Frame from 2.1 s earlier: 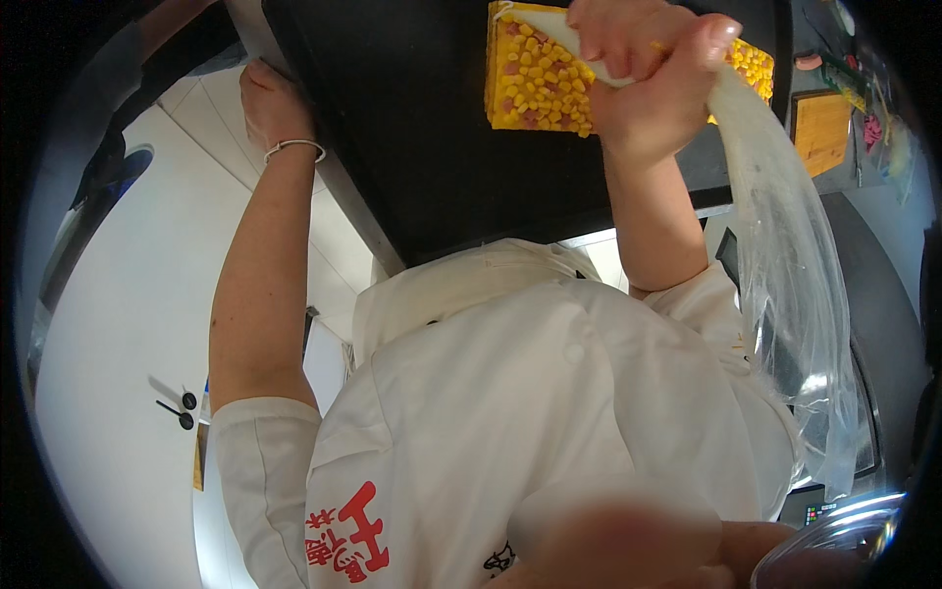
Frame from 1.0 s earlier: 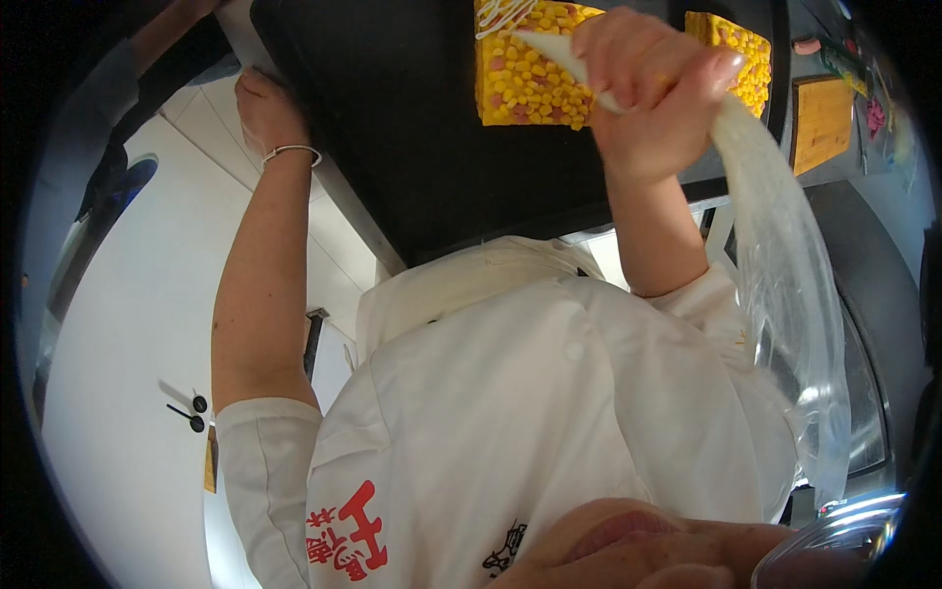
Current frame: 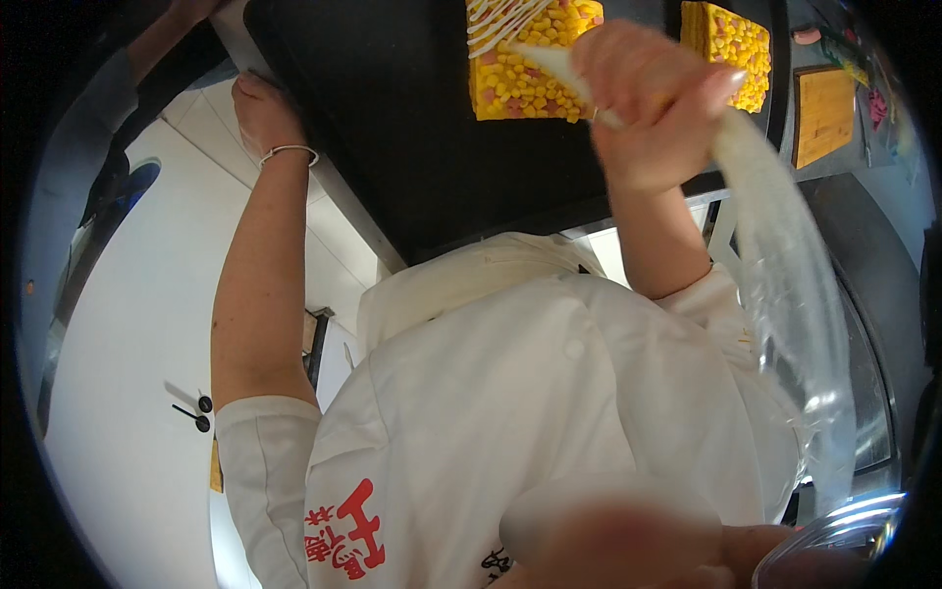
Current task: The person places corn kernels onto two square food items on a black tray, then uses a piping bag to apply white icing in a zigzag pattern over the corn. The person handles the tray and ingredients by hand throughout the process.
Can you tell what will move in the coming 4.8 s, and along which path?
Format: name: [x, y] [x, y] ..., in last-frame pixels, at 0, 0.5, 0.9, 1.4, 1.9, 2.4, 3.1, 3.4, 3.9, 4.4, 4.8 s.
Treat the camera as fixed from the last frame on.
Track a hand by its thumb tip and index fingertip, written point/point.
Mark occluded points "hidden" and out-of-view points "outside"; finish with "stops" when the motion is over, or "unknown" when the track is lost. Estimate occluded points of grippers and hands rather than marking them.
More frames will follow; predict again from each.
clear piping bag of white icing: [740, 144] [772, 133] [786, 151] [702, 180] [755, 170] [808, 147] [792, 175] [744, 208] [730, 220] [743, 223] [731, 241]
right hand: [749, 98]/[646, 117] [779, 78]/[684, 103] [806, 103]/[711, 116] [684, 126]/[607, 163] [750, 112]/[657, 138] [822, 101]/[736, 118] [803, 126]/[714, 138] [763, 165]/[666, 174] [752, 175]/[659, 189] [737, 176]/[667, 186] [745, 190]/[667, 199]

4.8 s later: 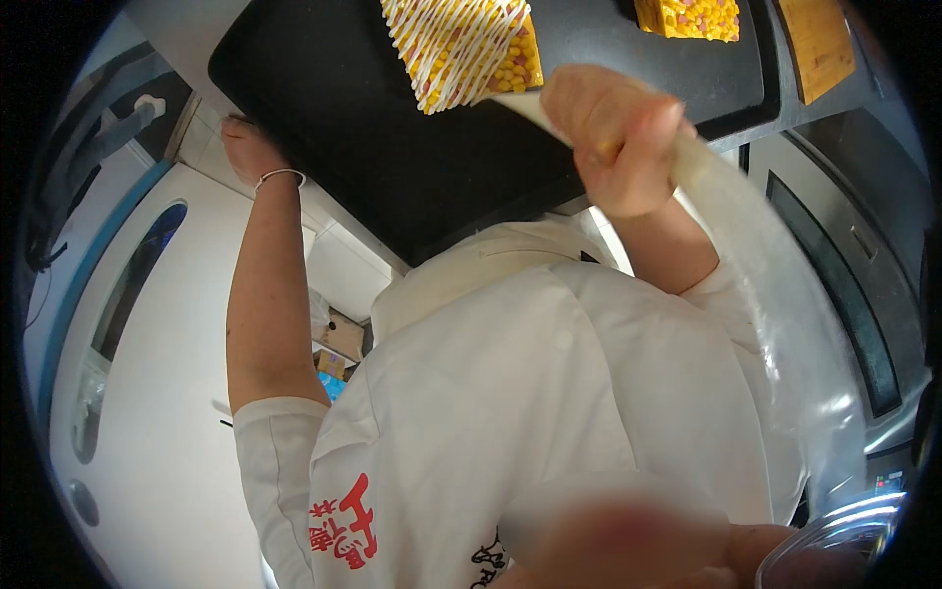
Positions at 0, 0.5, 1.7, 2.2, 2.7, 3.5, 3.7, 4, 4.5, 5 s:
clear piping bag of white icing: [702, 175] [734, 154] [753, 129] [726, 128] [796, 95] [750, 4] [859, 69] [832, 173] [901, 432] hidden
left hand: [226, 122]/[253, 120] [225, 122]/[250, 120] [226, 121]/[251, 116] [229, 117]/[250, 115] [234, 117]/[254, 116] [228, 119]/[252, 114] [227, 117]/[249, 114] [230, 104]/[238, 103] [282, 122]/[284, 121] [277, 166]/[292, 156]
right hand: [692, 102]/[618, 144] [723, 99]/[641, 128] [753, 70]/[677, 106] [716, 77]/[657, 121] [800, 40]/[717, 69] outside unknown

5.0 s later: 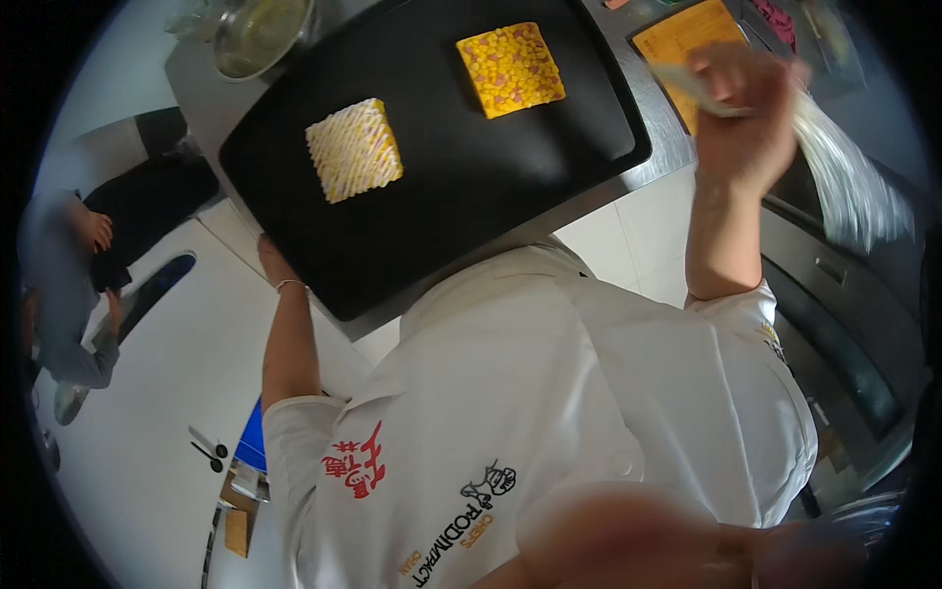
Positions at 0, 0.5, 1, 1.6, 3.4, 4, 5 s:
clear piping bag of white icing: [805, 118] outside [579, 8] [588, 18] [598, 53] [600, 57] [639, 49]
left hand: [264, 233]/[277, 229] [260, 248]/[265, 244] [260, 255]/[263, 252] unknown
right hand: [805, 89]/[754, 92] outside/[576, 18] outside/[528, 41] outside/[545, 41] [580, 18]/[559, 80] [572, 32]/[553, 88] [623, 17]/[590, 70]

